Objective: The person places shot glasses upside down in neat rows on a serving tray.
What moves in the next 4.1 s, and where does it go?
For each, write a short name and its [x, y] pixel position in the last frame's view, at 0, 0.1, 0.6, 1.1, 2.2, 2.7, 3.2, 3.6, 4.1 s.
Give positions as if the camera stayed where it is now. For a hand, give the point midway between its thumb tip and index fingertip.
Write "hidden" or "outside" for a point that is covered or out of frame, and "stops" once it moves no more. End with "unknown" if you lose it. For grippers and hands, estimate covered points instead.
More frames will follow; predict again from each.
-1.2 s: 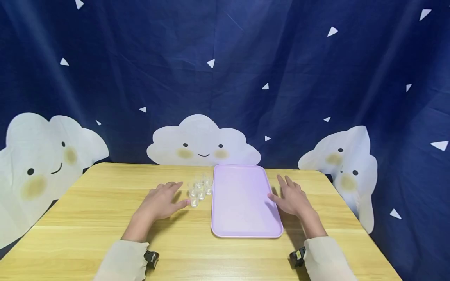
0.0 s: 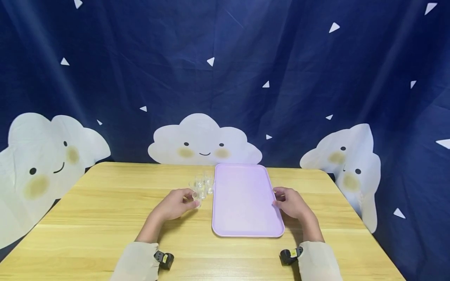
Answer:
clear shot glass: [197, 197] [198, 197] [199, 198] [201, 200] [234, 180] [247, 174] [252, 172] [253, 176] [251, 177]
left hand: [196, 202] [197, 202] [199, 203] [202, 204] [236, 184] [249, 178] [256, 175] [254, 179] [252, 178]

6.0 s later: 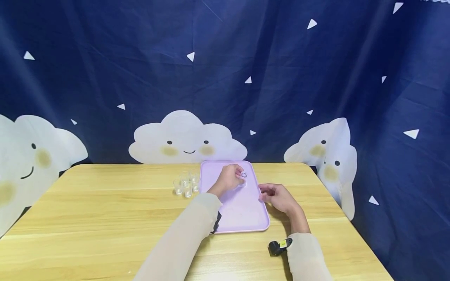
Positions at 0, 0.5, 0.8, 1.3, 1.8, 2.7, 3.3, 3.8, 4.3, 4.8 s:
clear shot glass: [178, 188] [178, 188] [178, 188] [178, 188] [178, 188] [178, 188] [177, 187] [177, 187] [175, 184] [172, 172]
left hand: [243, 178] [235, 162] [223, 160] [199, 162] [183, 169] [175, 186] [177, 190] [178, 190] [175, 186] [172, 174]

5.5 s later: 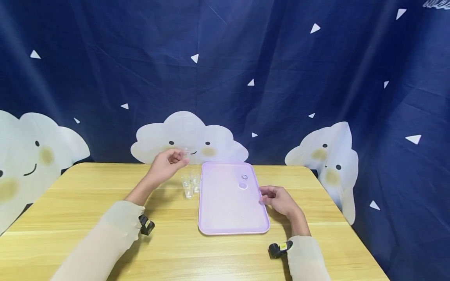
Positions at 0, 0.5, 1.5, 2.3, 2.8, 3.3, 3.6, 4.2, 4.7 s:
clear shot glass: [184, 157] [204, 153] [227, 157] [229, 164] [224, 170] [225, 172] [226, 177] [226, 180] [228, 182]
left hand: [186, 159] [204, 156] [225, 160] [226, 165] [226, 168] [227, 170] [228, 173] [228, 179] [228, 179]

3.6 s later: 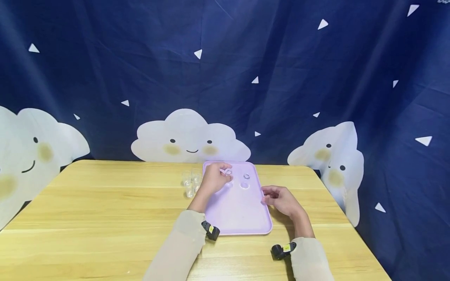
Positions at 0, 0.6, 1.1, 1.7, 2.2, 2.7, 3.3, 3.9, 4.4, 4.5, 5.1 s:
left hand: [230, 173] [230, 178] [230, 179] [229, 178] [228, 171] [212, 159] [186, 160] [182, 171] [184, 176] [185, 177] [185, 174]

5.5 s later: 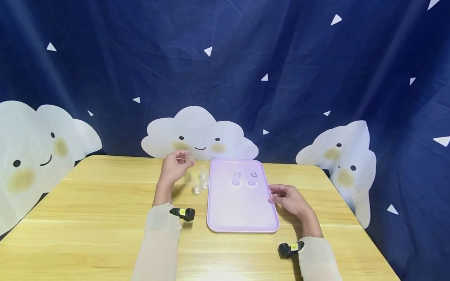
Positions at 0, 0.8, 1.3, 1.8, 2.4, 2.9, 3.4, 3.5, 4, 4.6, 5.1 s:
clear shot glass: [190, 159] [206, 154] [212, 156] [212, 162] [221, 171] [222, 175] [222, 178] stops
left hand: [190, 158] [208, 154] [212, 158] [214, 161] [223, 170] [222, 173] [222, 175] [222, 174] [222, 174] [222, 171] [218, 162]

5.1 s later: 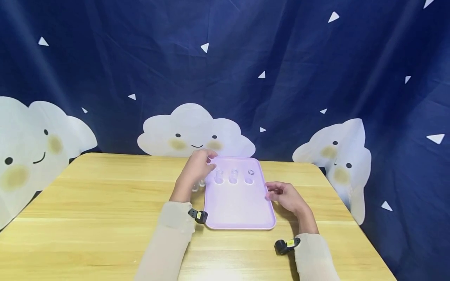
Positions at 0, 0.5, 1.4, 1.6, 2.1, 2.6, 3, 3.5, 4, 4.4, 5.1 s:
clear shot glass: [195, 187] [195, 187] [195, 187] [195, 187] [193, 185] [194, 184] [193, 184] [192, 183] [193, 173] [196, 161] [208, 155]
left hand: [215, 160] [206, 164] [189, 180] [190, 184] [192, 188] [193, 190] [193, 190] [190, 188] [191, 178] [195, 165] [206, 160]

